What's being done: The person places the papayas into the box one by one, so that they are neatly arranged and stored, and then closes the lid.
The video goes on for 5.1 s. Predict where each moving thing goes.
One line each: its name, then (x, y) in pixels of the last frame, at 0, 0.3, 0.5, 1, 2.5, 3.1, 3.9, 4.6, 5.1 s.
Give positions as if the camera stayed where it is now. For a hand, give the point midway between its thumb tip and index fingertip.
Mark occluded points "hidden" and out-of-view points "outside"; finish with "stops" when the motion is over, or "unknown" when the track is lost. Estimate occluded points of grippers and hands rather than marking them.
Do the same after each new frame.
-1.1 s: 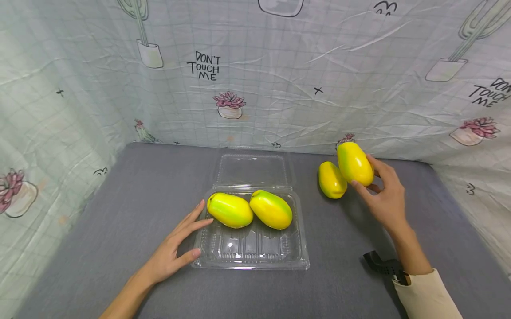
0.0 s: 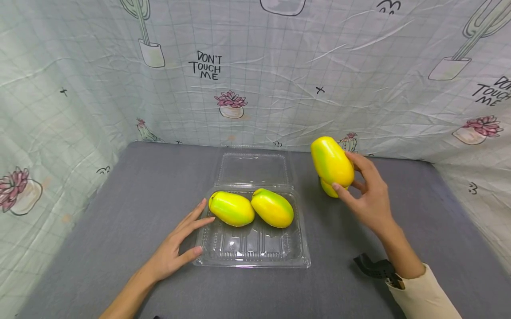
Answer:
yellow-green papaya: (332, 163) (324, 164) (318, 166) (301, 175) (238, 221) (229, 234) stops
right hand: (340, 172) (334, 175) (328, 177) (312, 185) (247, 230) (238, 240) (234, 243) stops

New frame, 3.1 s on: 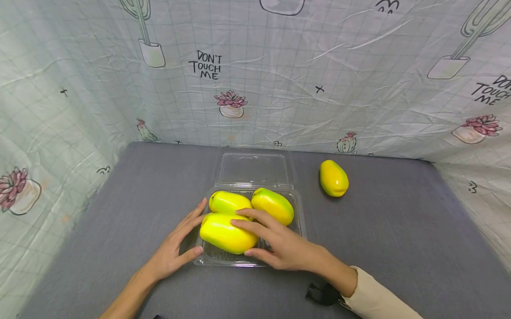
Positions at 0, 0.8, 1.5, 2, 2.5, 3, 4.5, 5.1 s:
right hand: (238, 239) (234, 242) (234, 244) (234, 244) (235, 243) (234, 243) (277, 203) (300, 187)

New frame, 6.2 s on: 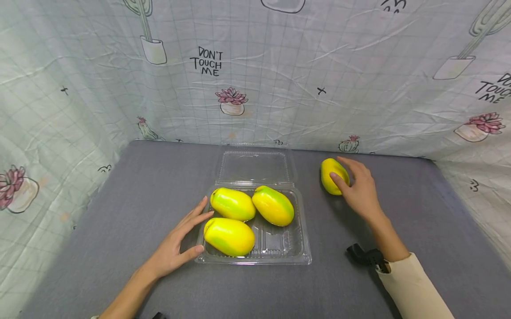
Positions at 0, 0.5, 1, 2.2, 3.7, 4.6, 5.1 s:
yellow-green papaya: (335, 176) (335, 175) (334, 174) (336, 177) (323, 168) (307, 181) (297, 191)
right hand: (334, 167) (331, 168) (330, 172) (336, 178) (324, 176) (311, 189) (300, 200)

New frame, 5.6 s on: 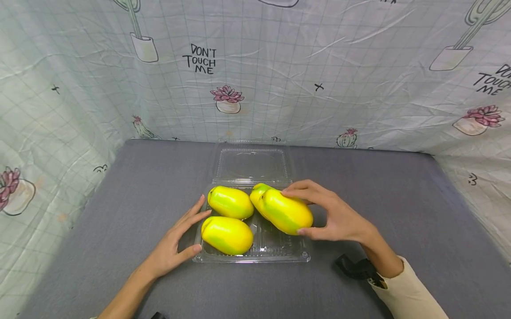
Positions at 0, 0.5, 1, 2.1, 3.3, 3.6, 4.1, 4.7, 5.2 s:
yellow-green papaya: (287, 212) (277, 221) (272, 226) (272, 233) stops
left hand: (204, 229) (204, 229) (204, 229) (204, 229) (203, 229) (203, 229) (193, 209) (197, 171) (204, 160)
right hand: (290, 214) (281, 223) (277, 227) (275, 235) (275, 233) (276, 232) (283, 217) (298, 169) (297, 163)

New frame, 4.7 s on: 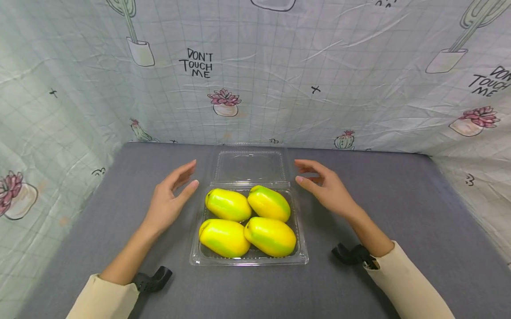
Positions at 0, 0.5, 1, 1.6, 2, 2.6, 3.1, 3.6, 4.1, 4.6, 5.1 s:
clear plastic box with hinged lid: (250, 206) (250, 206) (250, 206) (250, 206) (250, 207) (251, 207) (251, 203) (251, 198) (251, 191) stops
left hand: (195, 174) (201, 163) (200, 158) (203, 157) (205, 156) (206, 155) (207, 151) (207, 147) (206, 144) (205, 145) (202, 147)
right hand: (296, 171) (295, 165) (293, 163) (289, 163) (290, 163) (292, 162) (295, 159) (298, 155) (300, 152) stops

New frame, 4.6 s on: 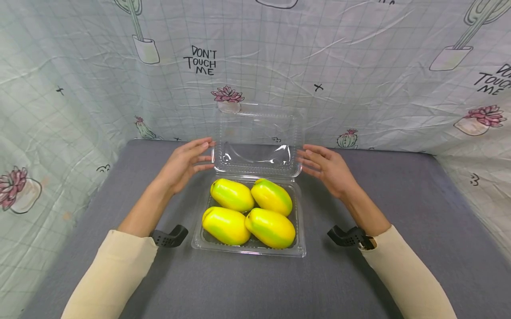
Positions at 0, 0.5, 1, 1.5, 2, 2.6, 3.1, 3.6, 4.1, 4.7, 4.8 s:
clear plastic box with hinged lid: (253, 185) (253, 186) (253, 186) (254, 186) (254, 186) (253, 188) (253, 190) (253, 193) (253, 195) (252, 199) (252, 200)
left hand: (208, 142) (205, 144) (203, 145) (203, 147) (200, 146) (200, 150) (199, 153) (199, 161) (199, 166) (195, 176) (195, 177)
right hand: (304, 149) (305, 151) (306, 152) (309, 154) (310, 156) (310, 162) (309, 166) (307, 171) (307, 178) (307, 189) (307, 191)

